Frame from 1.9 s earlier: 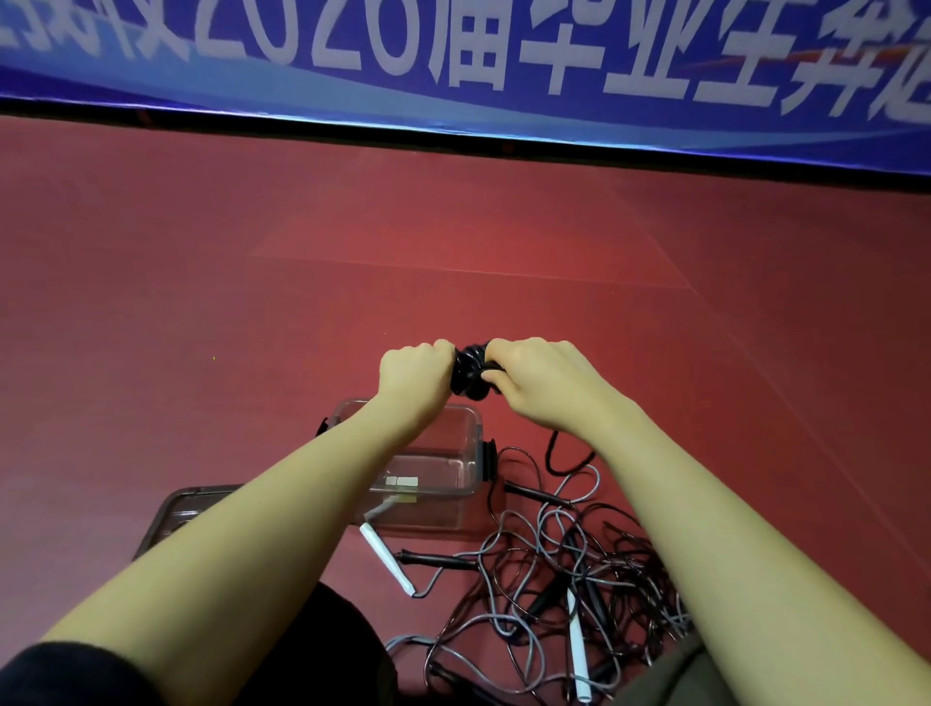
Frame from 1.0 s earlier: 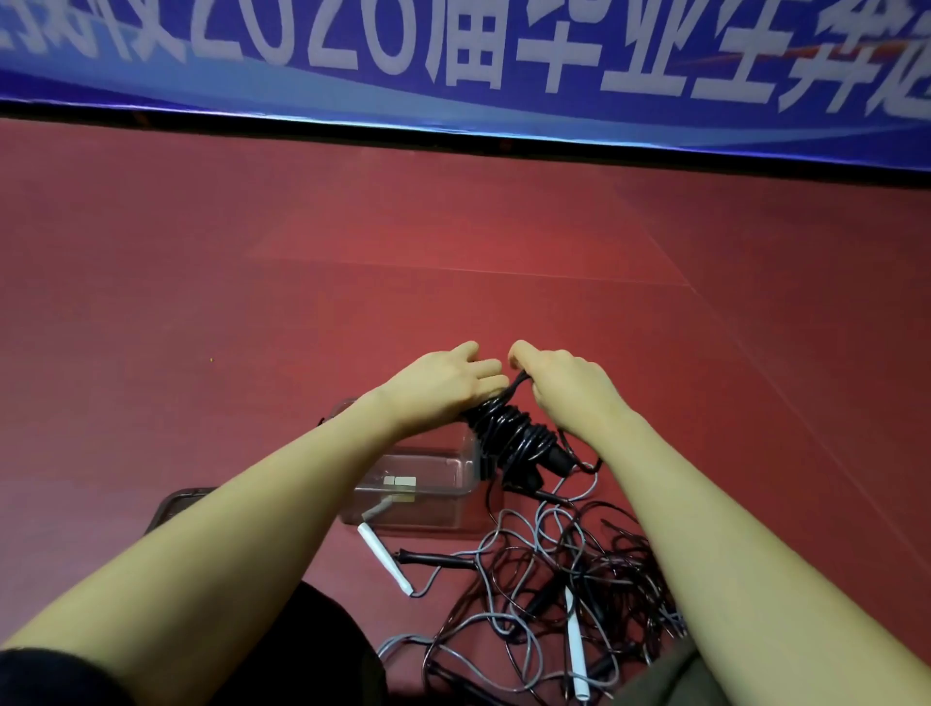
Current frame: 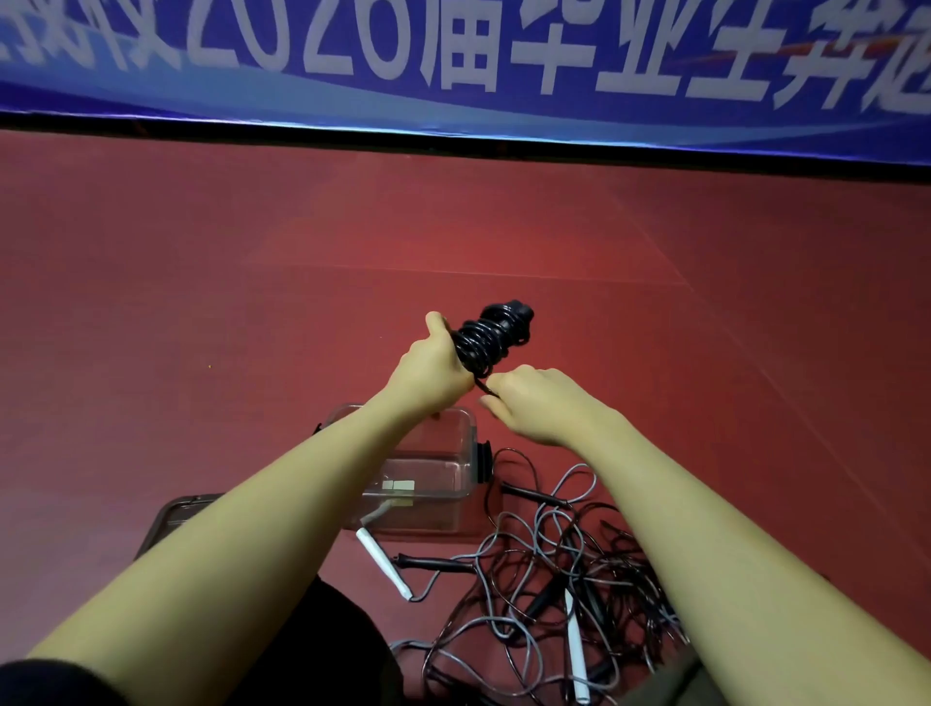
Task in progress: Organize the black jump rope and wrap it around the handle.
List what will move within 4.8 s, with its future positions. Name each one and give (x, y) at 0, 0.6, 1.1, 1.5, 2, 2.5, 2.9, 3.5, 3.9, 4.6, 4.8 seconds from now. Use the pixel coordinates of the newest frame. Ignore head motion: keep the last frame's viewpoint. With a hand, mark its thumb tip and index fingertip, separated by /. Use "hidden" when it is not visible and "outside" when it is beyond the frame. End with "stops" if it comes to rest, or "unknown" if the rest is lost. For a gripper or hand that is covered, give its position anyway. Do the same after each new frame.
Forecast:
black jump rope: (480, 344) (464, 383) (468, 374) (502, 352) (479, 333) (474, 325) (478, 320) (503, 328) (494, 343) (507, 338) (504, 342)
left hand: (470, 363)/(448, 337) (459, 380)/(437, 360) (421, 394)/(436, 366) (494, 375)/(490, 320) (468, 359)/(459, 298) (485, 355)/(460, 312) (500, 346)/(476, 299) (517, 356)/(512, 282) (507, 368)/(495, 331) (521, 349)/(483, 289) (523, 366)/(498, 298)
right hand: (481, 385)/(496, 389) (480, 413)/(499, 386) (462, 384)/(480, 375) (500, 325)/(522, 346) (489, 335)/(487, 344) (511, 313)/(496, 317) (533, 314)/(521, 306) (530, 311)/(514, 306) (530, 328)/(505, 323) (532, 326)/(513, 333) (536, 331)/(515, 330)

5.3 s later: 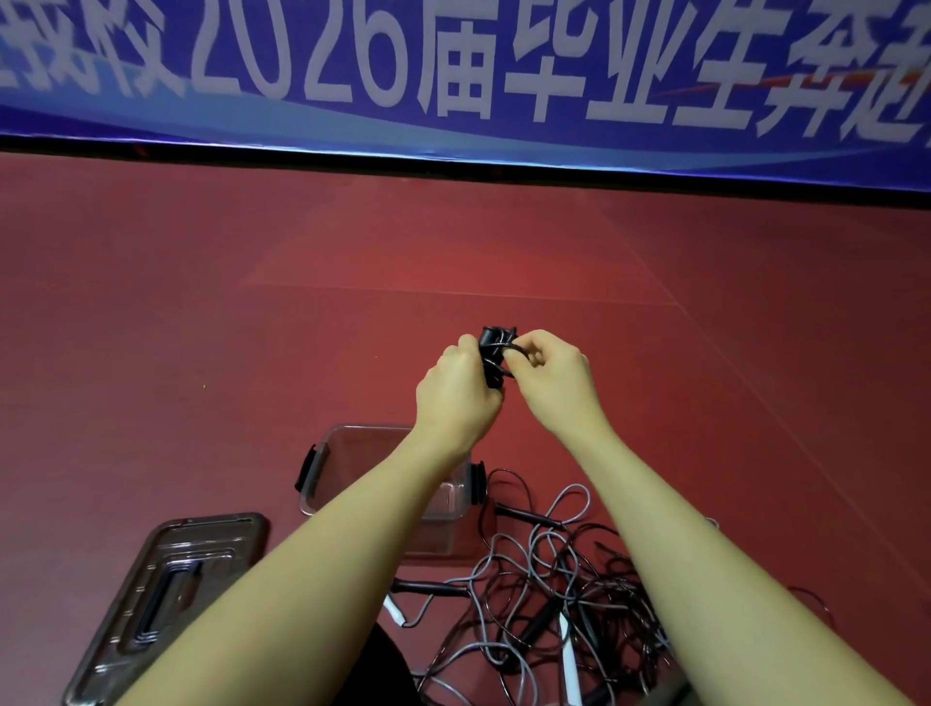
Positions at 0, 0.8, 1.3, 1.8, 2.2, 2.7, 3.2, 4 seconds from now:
black jump rope: (492, 364) (490, 368) (502, 365) (502, 357) (511, 360) stops
left hand: (492, 371)/(474, 362) (488, 376)/(474, 361) (497, 371)/(483, 356) (488, 366)/(479, 345) (499, 380)/(493, 357) (498, 374)/(505, 312) (500, 377)/(510, 289) (504, 379)/(516, 287)
right hand: (511, 351)/(510, 362) (509, 362)/(501, 343) (514, 350)/(533, 338) (513, 349)/(520, 354) (523, 359)/(532, 358) (527, 356)/(531, 347) (523, 350)/(520, 342) (537, 351)/(532, 345)

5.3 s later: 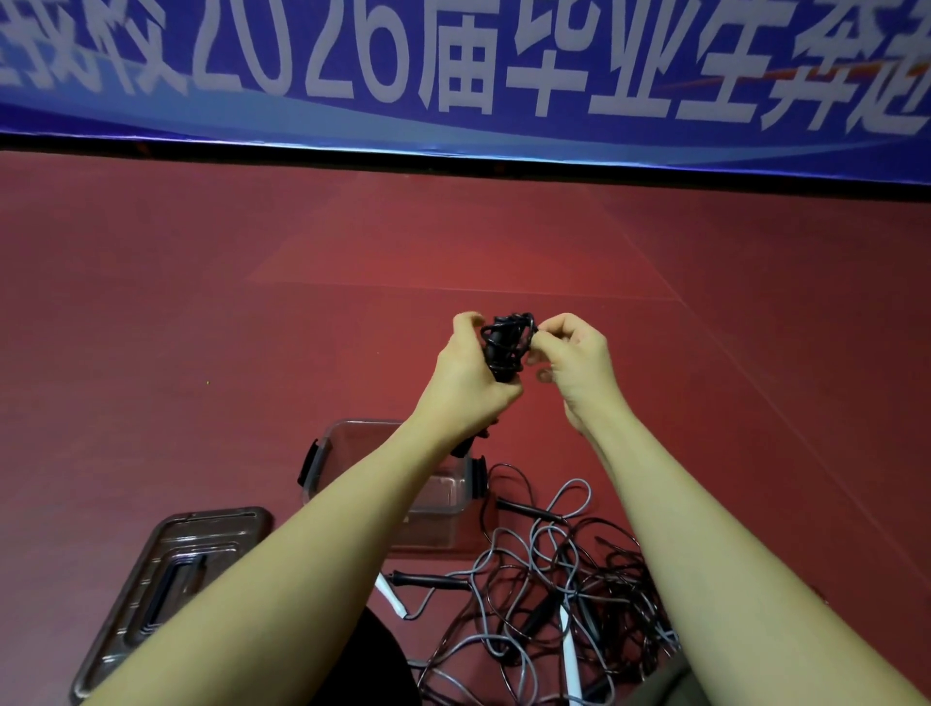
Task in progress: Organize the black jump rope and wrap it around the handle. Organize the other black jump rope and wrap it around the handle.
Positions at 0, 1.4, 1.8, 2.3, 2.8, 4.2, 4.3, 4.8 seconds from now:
black jump rope: (502, 355) (515, 359) (530, 371) (457, 387) (328, 498) (318, 604) stops
black jump rope: (502, 552) (502, 552) (502, 552) (502, 552) (502, 552) (502, 552) (502, 552) (516, 578)
left hand: (515, 375)/(490, 320) (514, 388)/(524, 296) (526, 395)/(531, 337) (466, 404)/(451, 357) (345, 500)/(329, 461) (437, 564)/(439, 570) (462, 565)/(463, 571) (512, 562)/(510, 552)
right hand: (530, 344)/(537, 340) (555, 287)/(547, 315) (562, 300)/(554, 332) (487, 342)/(469, 343) (363, 483)/(345, 482) (476, 560)/(459, 556) (499, 562)/(485, 558) (531, 563)/(530, 560)

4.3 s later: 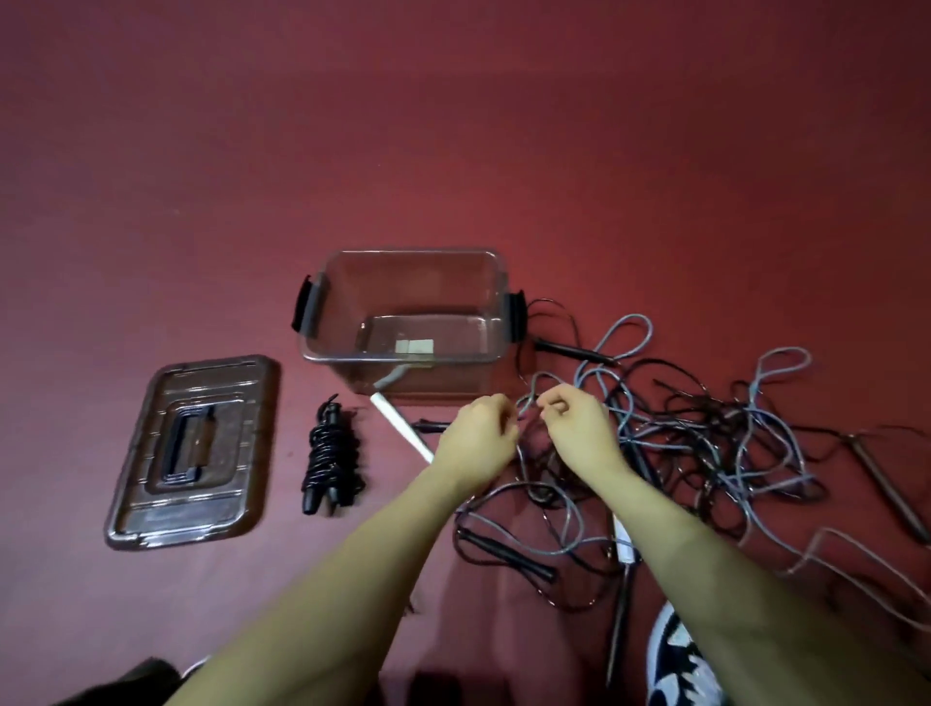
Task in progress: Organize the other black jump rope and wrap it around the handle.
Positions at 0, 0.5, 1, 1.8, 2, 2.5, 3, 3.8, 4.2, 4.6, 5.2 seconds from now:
black jump rope: (531, 444) (577, 416) (654, 285) outside outside (553, 69) outside (511, 74) (473, 54) (517, 85) (553, 73)
left hand: (505, 420)/(505, 425) (560, 412)/(556, 400) (605, 275)/(591, 291) (642, 151)/(637, 161) (579, 77)/(572, 134) outside/(491, 49) (569, 119)/(548, 163) (512, 189)/(521, 181) (478, 63)/(480, 66) (464, 135)/(472, 95) (516, 161)/(538, 156)
right hand: (548, 415)/(531, 410) (583, 412)/(581, 408) (612, 323)/(627, 354) outside outside (523, 149)/(544, 185) outside (534, 41)/(533, 50) (506, 184)/(506, 165) (503, 93)/(510, 141) outside

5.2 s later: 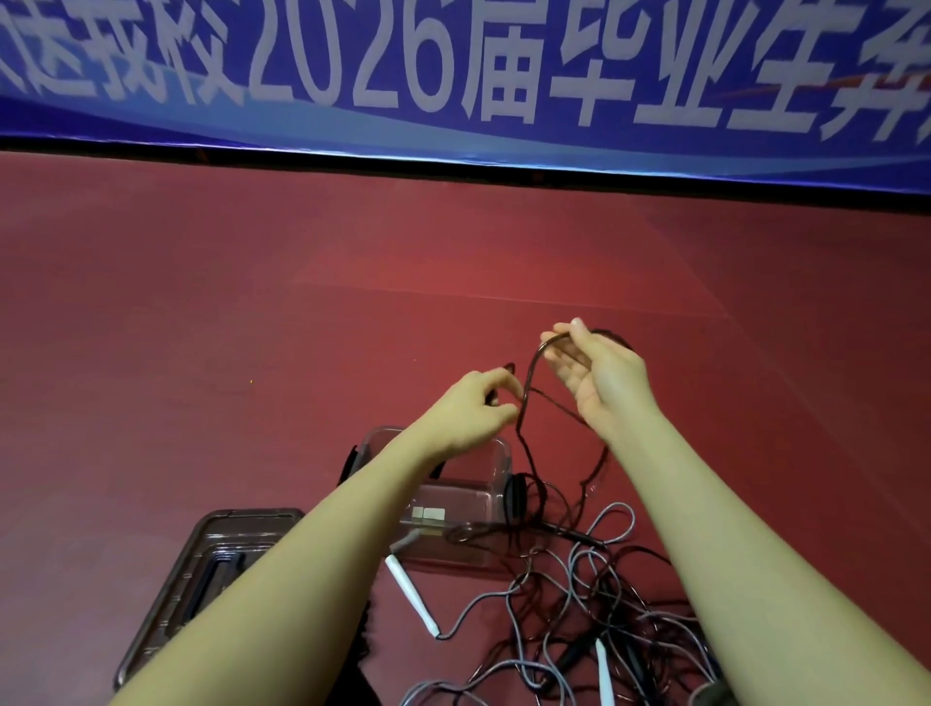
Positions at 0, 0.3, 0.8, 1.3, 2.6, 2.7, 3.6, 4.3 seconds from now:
black jump rope: (527, 390) (541, 401) (519, 402) (527, 397) (545, 391) (546, 384) (510, 397) (492, 403)
left hand: (513, 403)/(526, 402) (528, 399)/(531, 408) (516, 355)/(519, 383) (515, 383)/(518, 361) (529, 392)/(498, 404) (524, 400)/(502, 408) (476, 349)/(499, 354) (502, 334)/(499, 365)
right hand: (570, 323)/(557, 330) (595, 318)/(582, 320) (558, 331)/(545, 337) (526, 370)/(520, 370) (604, 316)/(589, 333) (621, 314)/(603, 327) (520, 360)/(515, 377) (489, 428)/(492, 438)

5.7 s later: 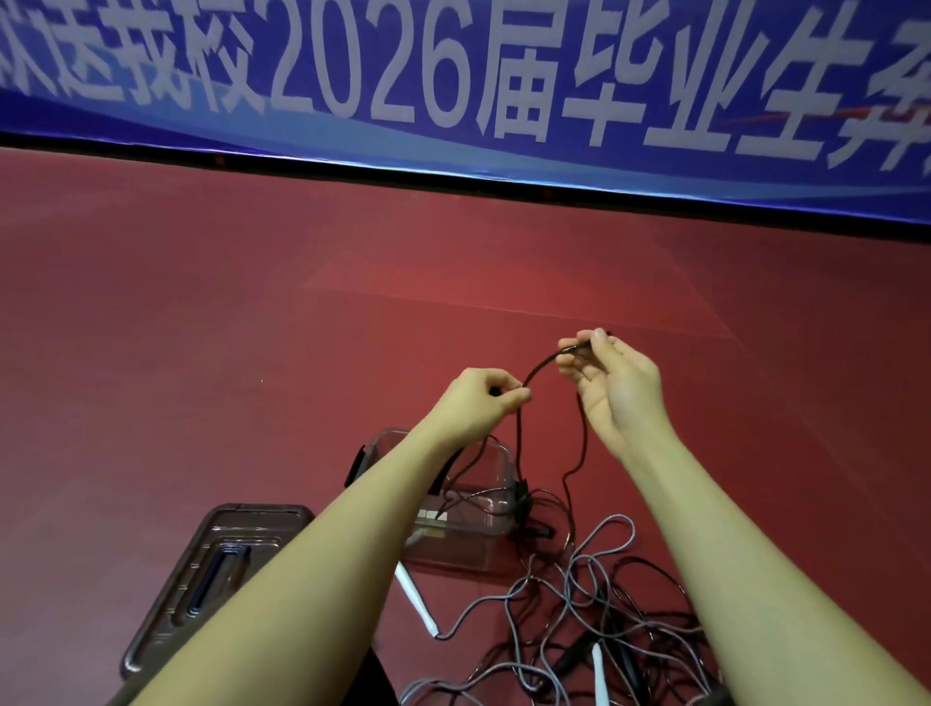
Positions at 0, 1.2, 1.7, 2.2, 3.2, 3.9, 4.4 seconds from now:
black jump rope: (521, 396) (498, 402) (509, 415) (506, 363) (502, 362) (494, 354) (477, 346)
left hand: (529, 387)/(526, 397) (513, 366)/(513, 380) (499, 366)/(504, 351) (477, 359)/(477, 369) (487, 370)/(489, 335) (497, 358)/(487, 385) (519, 323)/(491, 354)
right hand: (591, 333)/(577, 338) (526, 401)/(529, 382) (512, 390)/(506, 398) (569, 353)/(558, 351) (514, 383)/(518, 386) (532, 344)/(513, 344) (517, 343)/(509, 410)

